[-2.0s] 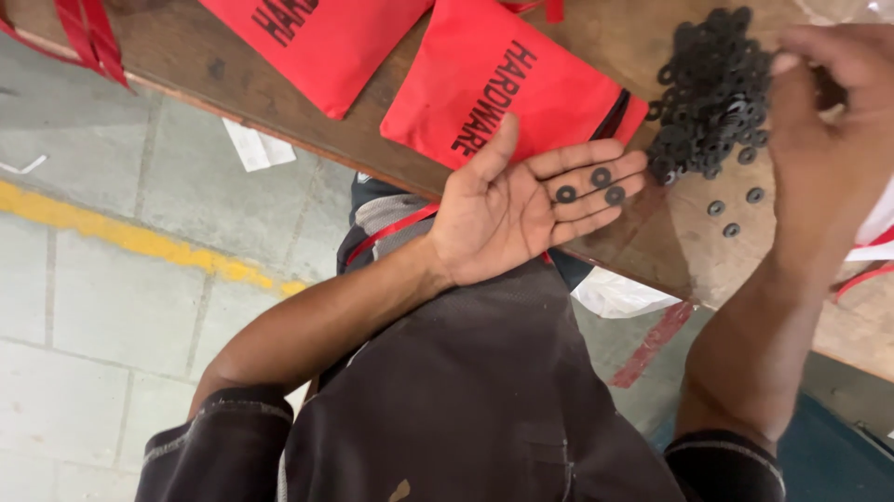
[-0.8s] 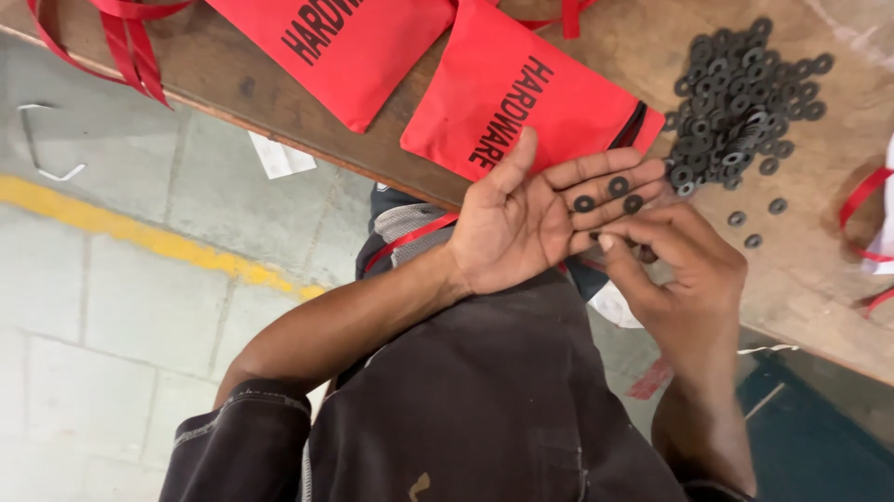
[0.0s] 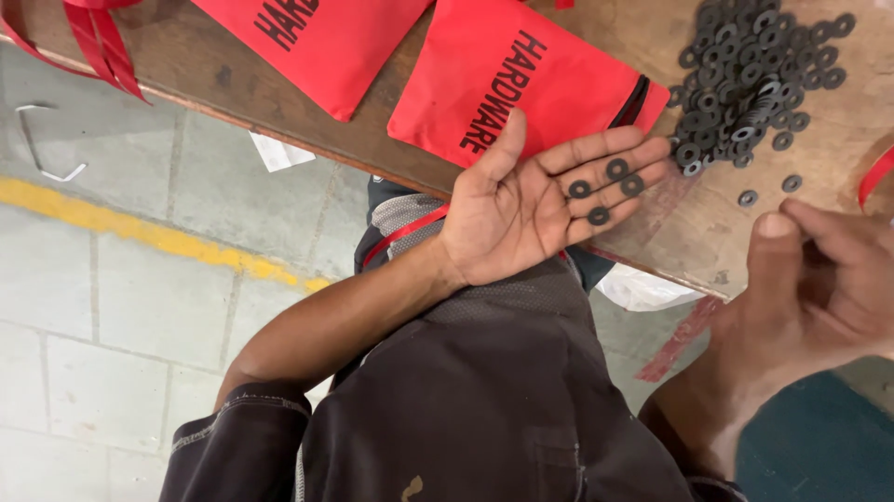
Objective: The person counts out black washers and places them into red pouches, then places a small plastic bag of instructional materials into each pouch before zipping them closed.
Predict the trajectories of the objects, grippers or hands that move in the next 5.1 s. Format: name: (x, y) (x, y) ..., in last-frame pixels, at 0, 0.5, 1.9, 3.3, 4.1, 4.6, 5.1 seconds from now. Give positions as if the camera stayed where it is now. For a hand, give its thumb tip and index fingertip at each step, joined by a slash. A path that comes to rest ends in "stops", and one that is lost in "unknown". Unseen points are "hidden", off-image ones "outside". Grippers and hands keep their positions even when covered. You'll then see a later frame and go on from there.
handful of black washers: (606, 190) (601, 191) (587, 191) (642, 131) (659, 138) (651, 133) (654, 143)
left hand: (512, 103)/(638, 132) (508, 105)/(632, 134) (479, 91)/(634, 129) (489, 26)/(684, 45) (488, 12)/(725, 27) (460, 8)/(721, 14) (483, 21)/(730, 34)
right hand: (776, 224)/(788, 218) (753, 48)/(759, 1) (771, 169)/(788, 153) (658, 201)/(669, 191) (650, 259)/(680, 256) (563, 269)/(605, 215) (536, 257)/(579, 178)

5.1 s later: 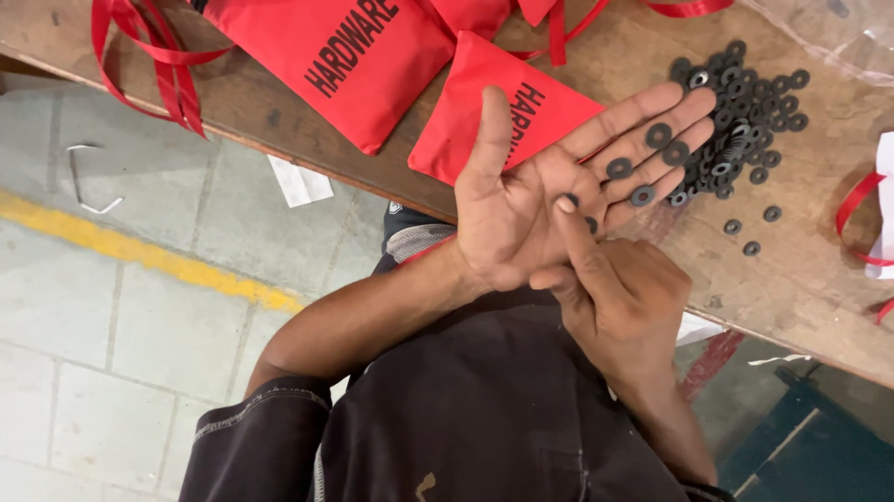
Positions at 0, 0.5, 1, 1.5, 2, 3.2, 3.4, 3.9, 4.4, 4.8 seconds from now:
handful of black washers: (627, 176) (623, 188) (619, 188) (633, 194) hidden (625, 173) hidden hidden hidden hidden
red HARDWARE zip pouch: (506, 114) (506, 114) (506, 114) (506, 114) (506, 114) (561, 117) (550, 96) (534, 103) (544, 112) (592, 138)
left hand: (485, 78)/(683, 91) (491, 96)/(674, 109) (490, 95)/(670, 110) (523, 95)/(686, 105) (628, 167)/(695, 210) (586, 171)/(578, 162) (550, 143)/(538, 139) (477, 134)/(455, 141) (491, 168)/(477, 165) (542, 193)/(528, 189)
right hand: (531, 272)/(567, 204) (601, 226)/(644, 186) (617, 210)/(670, 158) (783, 250)/(757, 177) (679, 175)/(639, 145) (725, 107)/(608, 118) (766, 6)/(537, 53) outside/(473, 43) (758, 78)/(511, 87) (767, 200)/(730, 162)

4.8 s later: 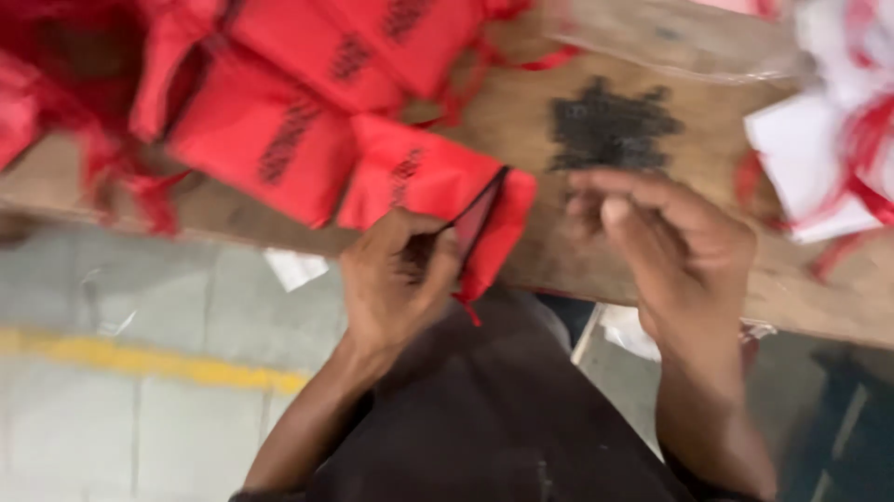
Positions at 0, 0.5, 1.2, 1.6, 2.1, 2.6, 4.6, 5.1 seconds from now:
red HARDWARE zip pouch: (436, 192) (478, 197) (474, 205) (460, 180) stops
plastic bag of instructions: hidden hidden hidden outside (803, 214) (747, 262) (706, 123) (686, 123)
plastic bag of instructions: hidden hidden hidden hidden hidden (831, 216) (762, 234) outside
left hand: (456, 235)/(443, 234) (505, 223)/(492, 223) (503, 230)/(492, 231) (534, 237)/(525, 231) (731, 192)/(769, 125) (692, 206)/(698, 191) (671, 211)/(721, 162) (646, 162)/(615, 32)
right hand: (608, 205)/(583, 180) outside outside outside outside outside unknown

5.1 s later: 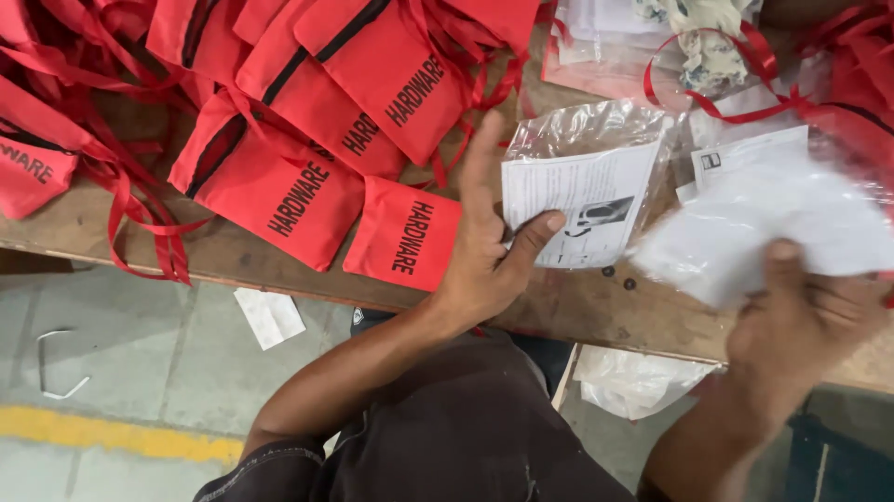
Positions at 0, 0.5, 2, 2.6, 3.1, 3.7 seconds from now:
red HARDWARE zip pouch: (413, 238) (413, 238) (413, 238) (413, 238) (427, 232) (428, 227)
plastic bag of instructions: (580, 188) (603, 236) (556, 263) (524, 315) (530, 278) (494, 269)
plastic bag of instructions: (768, 230) (611, 172) (560, 266) (527, 317) (533, 279) (497, 271)
left hand: (559, 215)/(527, 134) (577, 221)/(561, 186) (501, 243)/(518, 238) (513, 289)/(521, 279) (479, 267)/(459, 250) (461, 258)/(453, 253)
right hand: (756, 244)/(781, 228) (627, 243)/(623, 217) (566, 280)/(586, 251) (523, 309)/(533, 255) (540, 273)/(554, 242) (509, 270)/(511, 239)

